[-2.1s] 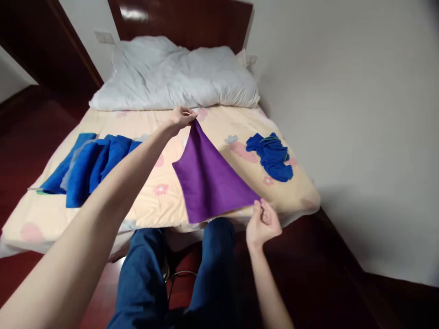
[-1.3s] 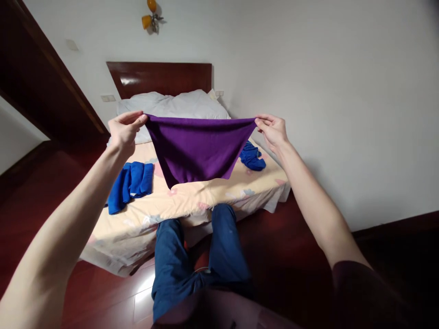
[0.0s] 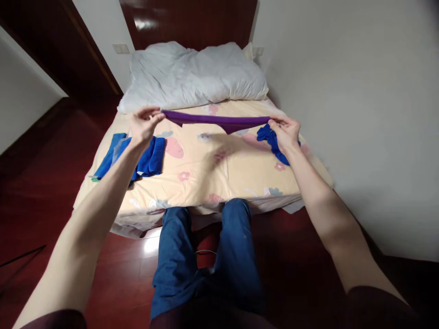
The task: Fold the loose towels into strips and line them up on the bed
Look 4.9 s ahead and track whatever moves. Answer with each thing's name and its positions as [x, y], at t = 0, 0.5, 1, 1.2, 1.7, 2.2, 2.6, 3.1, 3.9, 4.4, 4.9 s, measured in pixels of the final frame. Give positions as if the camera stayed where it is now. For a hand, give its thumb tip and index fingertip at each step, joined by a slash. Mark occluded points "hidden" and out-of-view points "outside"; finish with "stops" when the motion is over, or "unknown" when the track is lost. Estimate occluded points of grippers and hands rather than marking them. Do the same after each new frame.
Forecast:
purple towel: [216, 121] [211, 164] [211, 177] [211, 177] [211, 180] [211, 180] [212, 177] [211, 177] [211, 173] [210, 173] [211, 178]
left hand: [169, 116]/[159, 112] [186, 184]/[182, 178] [182, 201]/[177, 196] [181, 189]/[177, 187] [190, 157]/[191, 156] [187, 153]/[187, 154] [192, 153]/[191, 149] [196, 158]/[193, 152] [202, 177]/[200, 168] [191, 189]/[188, 179] [182, 208]/[185, 199]
right hand: [266, 121]/[269, 118] [241, 180]/[244, 180] [246, 195]/[250, 193] [245, 185]/[248, 184] [233, 153]/[232, 150] [236, 151]/[234, 152] [230, 148]/[230, 144] [223, 158]/[224, 150] [222, 179]/[221, 167] [234, 185]/[231, 176] [244, 200]/[242, 193]

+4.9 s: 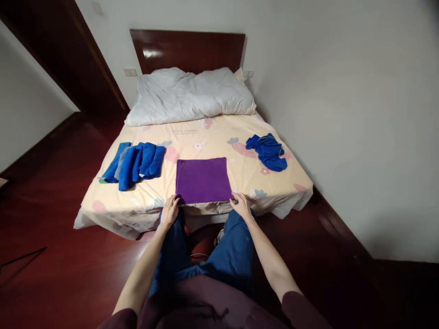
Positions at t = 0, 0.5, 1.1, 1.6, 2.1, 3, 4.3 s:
left hand: [177, 206]/[180, 198] [177, 205]/[183, 199] [176, 201]/[181, 198] [174, 202]/[179, 197] [174, 194]/[174, 194] [174, 190]/[173, 191] [182, 200]/[182, 189]
right hand: [231, 199]/[229, 193] [230, 201]/[225, 195] [231, 196]/[226, 191] [234, 196]/[229, 192] [232, 190]/[233, 195] [231, 188]/[230, 190] [226, 197]/[225, 189]

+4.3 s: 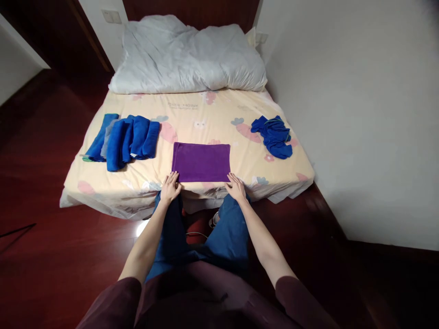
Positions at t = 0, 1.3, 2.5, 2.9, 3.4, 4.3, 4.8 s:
left hand: [179, 184]/[179, 173] [172, 186]/[178, 177] [168, 180]/[170, 178] [168, 179]/[171, 176] [168, 180]/[170, 177] [182, 182]/[184, 170] [176, 181]/[184, 171]
right hand: [227, 183]/[226, 174] [231, 184]/[226, 175] [232, 175]/[230, 179] [232, 176]/[230, 180] [232, 176]/[230, 179] [221, 180]/[217, 171] [226, 180]/[219, 170]

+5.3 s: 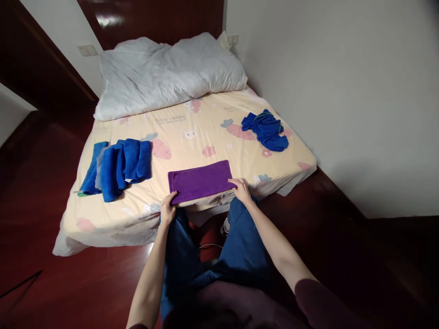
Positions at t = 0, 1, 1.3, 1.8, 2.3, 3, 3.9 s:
left hand: [173, 205]/[178, 192] [171, 195]/[168, 192] [167, 194]/[165, 192] [168, 194]/[165, 192] [167, 197]/[163, 192] [178, 199]/[179, 187] [171, 200]/[170, 192]
right hand: [235, 188]/[226, 181] [231, 179]/[231, 183] [230, 180]/[230, 185] [229, 181]/[231, 186] [236, 181]/[236, 182] [227, 187]/[220, 178] [230, 185]/[227, 179]

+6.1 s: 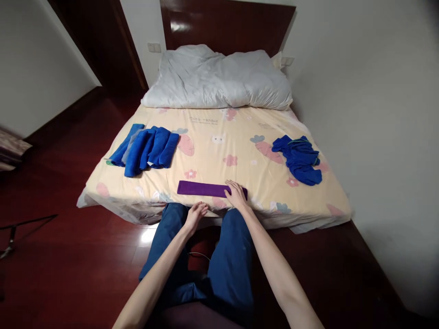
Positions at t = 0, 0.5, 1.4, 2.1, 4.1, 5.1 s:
purple towel: [211, 190] [211, 190] [191, 127] [184, 132] [177, 144] [177, 144]
left hand: [203, 206]/[201, 202] [201, 184]/[198, 186] unknown
right hand: [226, 191]/[224, 184] [223, 195]/[221, 188] [173, 152]/[181, 148] [169, 153]/[176, 149] [292, 181]/[293, 175] [327, 185]/[323, 188]

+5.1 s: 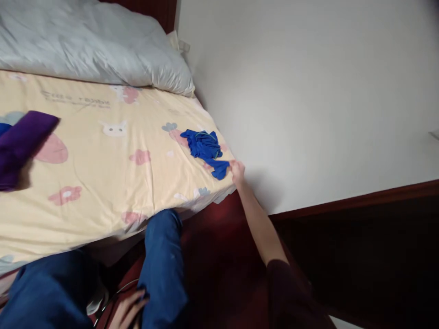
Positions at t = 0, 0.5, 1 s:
blue towel: [213, 159] [240, 119] [222, 189]
right hand: [228, 166]/[226, 169] [296, 57]/[289, 66] [251, 13]/[226, 32]

